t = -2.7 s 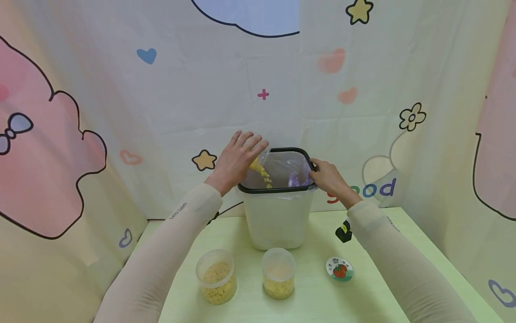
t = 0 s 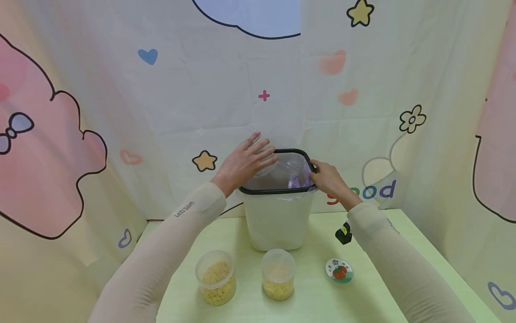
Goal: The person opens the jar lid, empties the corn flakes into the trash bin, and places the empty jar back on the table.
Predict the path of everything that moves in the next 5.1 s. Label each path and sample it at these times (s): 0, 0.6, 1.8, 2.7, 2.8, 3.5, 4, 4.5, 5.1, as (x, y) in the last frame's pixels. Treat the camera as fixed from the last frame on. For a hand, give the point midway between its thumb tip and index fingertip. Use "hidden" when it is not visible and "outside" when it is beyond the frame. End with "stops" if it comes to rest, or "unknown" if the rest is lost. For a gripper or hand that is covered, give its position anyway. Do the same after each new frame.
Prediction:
clear plastic jar: (263, 161) (263, 161) (261, 159) (260, 162) (259, 161) (256, 160) (254, 159) (251, 155) (247, 155)
left hand: (263, 161) (263, 161) (263, 159) (260, 164) (259, 162) (256, 160) (252, 157) (248, 154) (245, 156)

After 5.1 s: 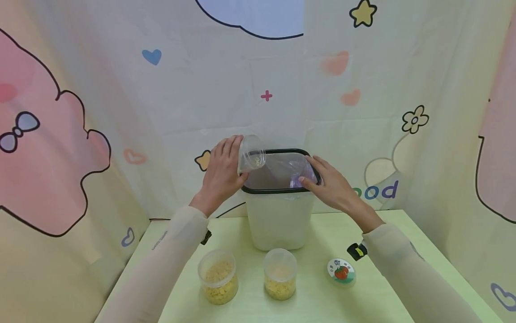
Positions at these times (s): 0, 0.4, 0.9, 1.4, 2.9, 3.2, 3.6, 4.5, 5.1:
clear plastic jar: (250, 154) (249, 158) (252, 167) (257, 186) (290, 230) (298, 238) (309, 243) (327, 257) (326, 263)
left hand: (248, 155) (247, 160) (252, 168) (258, 185) (291, 226) (299, 234) (307, 239) (325, 253) (322, 260)
right hand: (303, 167) (301, 171) (300, 180) (307, 195) (328, 236) (334, 242) (342, 249) (352, 258) (354, 260)

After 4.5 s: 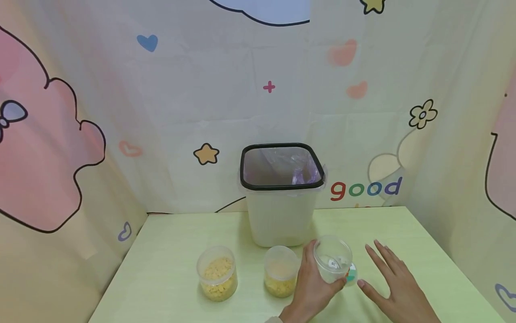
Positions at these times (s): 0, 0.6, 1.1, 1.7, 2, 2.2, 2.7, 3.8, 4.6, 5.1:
clear plastic jar: (332, 258) (330, 264) (330, 266) (330, 267) (330, 268) stops
left hand: (328, 252) (324, 258) (323, 261) (324, 262) (324, 262) (324, 261) (328, 255) (327, 244) (313, 244) (298, 245)

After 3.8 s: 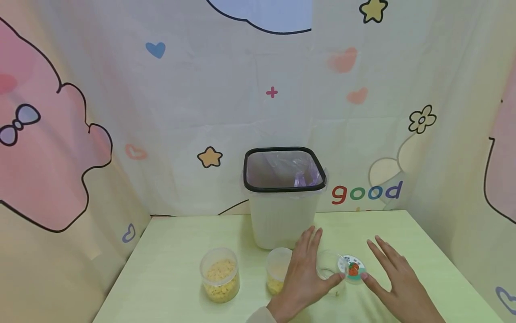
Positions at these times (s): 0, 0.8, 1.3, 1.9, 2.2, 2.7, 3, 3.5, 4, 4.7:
left hand: (328, 245) (315, 244) (300, 246) (288, 247) (284, 248) (279, 253) (278, 256) (278, 260) (282, 263) (283, 263)
right hand: (359, 253) (342, 250) (329, 247) (315, 248) (307, 250) (300, 250) unknown

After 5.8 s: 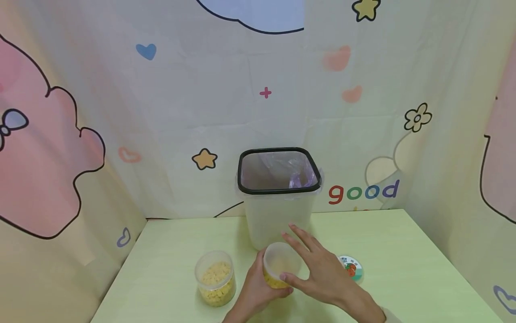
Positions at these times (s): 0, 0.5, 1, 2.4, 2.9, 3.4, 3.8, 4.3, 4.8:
translucent round jar lid: (282, 260) (285, 260) (284, 262) (288, 264) (288, 265) (287, 266) (288, 267) (287, 272) (286, 272)
right hand: (281, 248) (276, 248) (274, 250) (276, 256) (276, 259) (276, 262) (277, 265) (280, 274) (278, 273)

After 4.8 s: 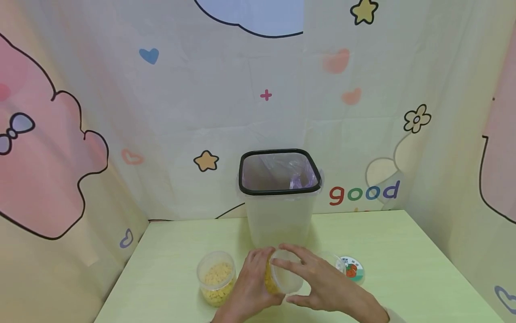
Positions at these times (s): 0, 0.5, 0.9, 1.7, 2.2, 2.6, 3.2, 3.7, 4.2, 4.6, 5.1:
right hand: (279, 272) (279, 249) (278, 252) (279, 259) (282, 266) (279, 266) (277, 250) (277, 254) (278, 267) (277, 268) (277, 250)

